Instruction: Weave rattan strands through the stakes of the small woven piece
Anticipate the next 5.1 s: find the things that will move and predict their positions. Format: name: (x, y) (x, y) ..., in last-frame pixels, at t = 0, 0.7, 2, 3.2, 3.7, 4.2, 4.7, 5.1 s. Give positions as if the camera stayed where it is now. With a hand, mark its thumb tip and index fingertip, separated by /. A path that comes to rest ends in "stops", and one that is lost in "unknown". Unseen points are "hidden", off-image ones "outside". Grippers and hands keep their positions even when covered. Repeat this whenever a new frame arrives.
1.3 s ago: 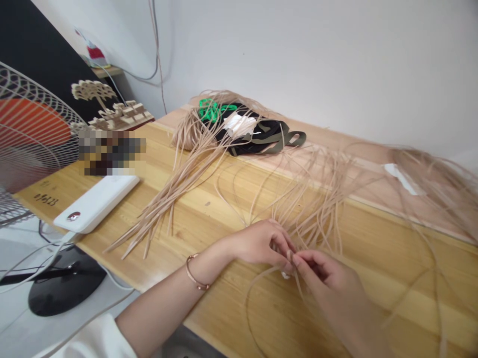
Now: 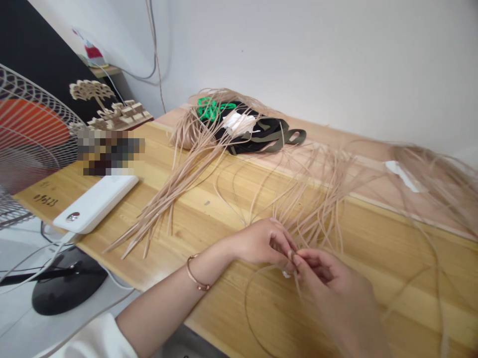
long rattan weaving strand: (251, 280) (251, 281) (261, 290) (346, 299) (342, 302) (345, 296) (341, 300) (338, 299)
right hand: (298, 259)/(293, 260) (301, 273)/(295, 265) (282, 268)/(294, 261) (300, 263)/(296, 262) (300, 267)/(295, 260) (306, 267)/(299, 259) (305, 270)/(304, 263) (302, 278)/(302, 267)

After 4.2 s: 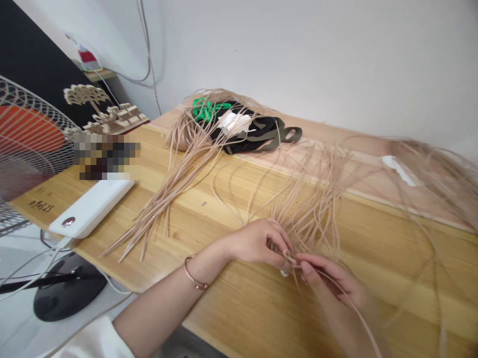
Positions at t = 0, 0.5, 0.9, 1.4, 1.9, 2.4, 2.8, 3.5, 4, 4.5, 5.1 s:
long rattan weaving strand: (342, 292) (337, 296) (335, 296) (337, 301) (338, 300) (336, 310) (331, 311) (334, 309) (312, 315) (335, 299) (327, 301)
left hand: (292, 271)/(292, 265) (293, 270)/(293, 267) (294, 270)/(293, 266) (290, 270)/(289, 267) (292, 272)/(286, 269) (286, 269)/(289, 273) (291, 274)/(289, 274) (292, 274)/(292, 270) (292, 276)/(291, 271) (295, 283)/(292, 275) (296, 279)/(290, 274)
right hand: (303, 264)/(296, 256) (302, 268)/(301, 260) (299, 276)/(300, 264) (291, 256)/(283, 250) (289, 255)/(285, 254) (296, 262)/(286, 263) (297, 263)/(287, 267) (299, 274)/(298, 265) (299, 285)/(297, 267) (298, 273)/(295, 269) (300, 273)/(296, 274)

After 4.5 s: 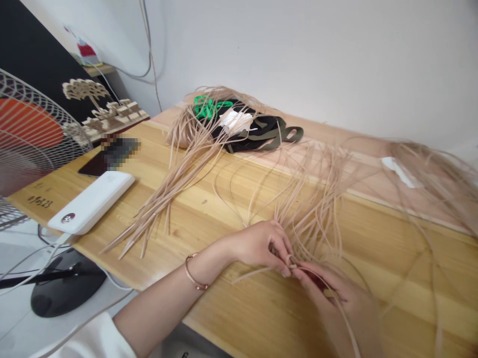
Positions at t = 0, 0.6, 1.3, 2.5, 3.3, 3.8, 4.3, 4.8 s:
long rattan weaving strand: (335, 297) (326, 299) (324, 304) (319, 308) (312, 309) (317, 305) (314, 307) (330, 309)
right hand: (298, 271)/(296, 267) (301, 272)/(296, 273) (300, 282)/(296, 266) (296, 278)/(293, 272) (300, 275)/(290, 265) (300, 272)/(296, 271) (300, 272)/(296, 272) (301, 278)/(297, 270)

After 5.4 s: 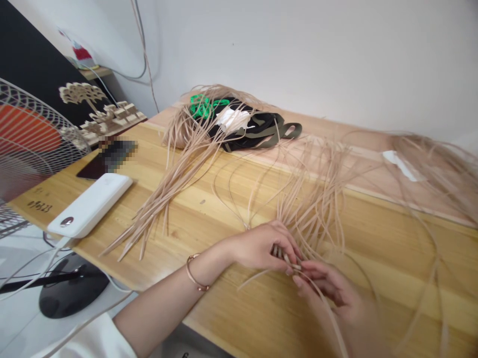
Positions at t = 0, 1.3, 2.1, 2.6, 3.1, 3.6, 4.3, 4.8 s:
long rattan weaving strand: (325, 302) hidden hidden hidden (300, 288) (302, 275) (311, 282) (307, 279)

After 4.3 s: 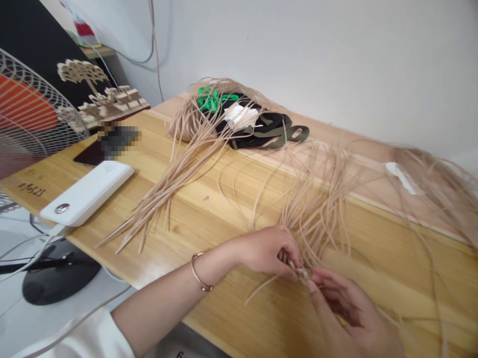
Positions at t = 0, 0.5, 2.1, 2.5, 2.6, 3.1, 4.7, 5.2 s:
long rattan weaving strand: (314, 287) (311, 284) (318, 290) (308, 285) (307, 285) (308, 277) (327, 224) (309, 214)
right hand: (310, 283)/(314, 273) (308, 280)/(313, 270) (317, 288)/(315, 282) (303, 286)/(303, 290) (304, 283)/(303, 290) (302, 274)/(302, 275) (349, 205)/(338, 184) (317, 155)/(323, 172)

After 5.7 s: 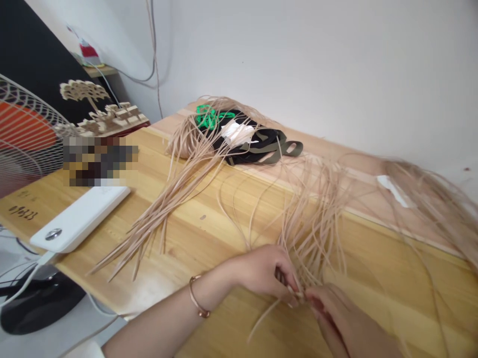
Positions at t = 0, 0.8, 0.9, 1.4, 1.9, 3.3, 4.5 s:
small woven rattan piece with long stakes: (305, 275) (299, 277) (300, 276) (307, 264) (304, 265) (305, 261) (309, 260)
long rattan weaving strand: (310, 273) (320, 270) (330, 255) (330, 255) (330, 255) (331, 243) (366, 294)
left hand: (305, 317)/(301, 302) (299, 314)/(301, 302) (295, 303)/(299, 298) (294, 289)/(289, 296) (288, 283)/(293, 296) (291, 278)/(303, 285) (302, 267)/(304, 275)
right hand: (315, 302)/(300, 309) (301, 296)/(298, 302) (301, 295)/(299, 301) (294, 287)/(299, 294) (295, 286)/(298, 292) (300, 281)/(297, 284) (312, 280)/(301, 284)

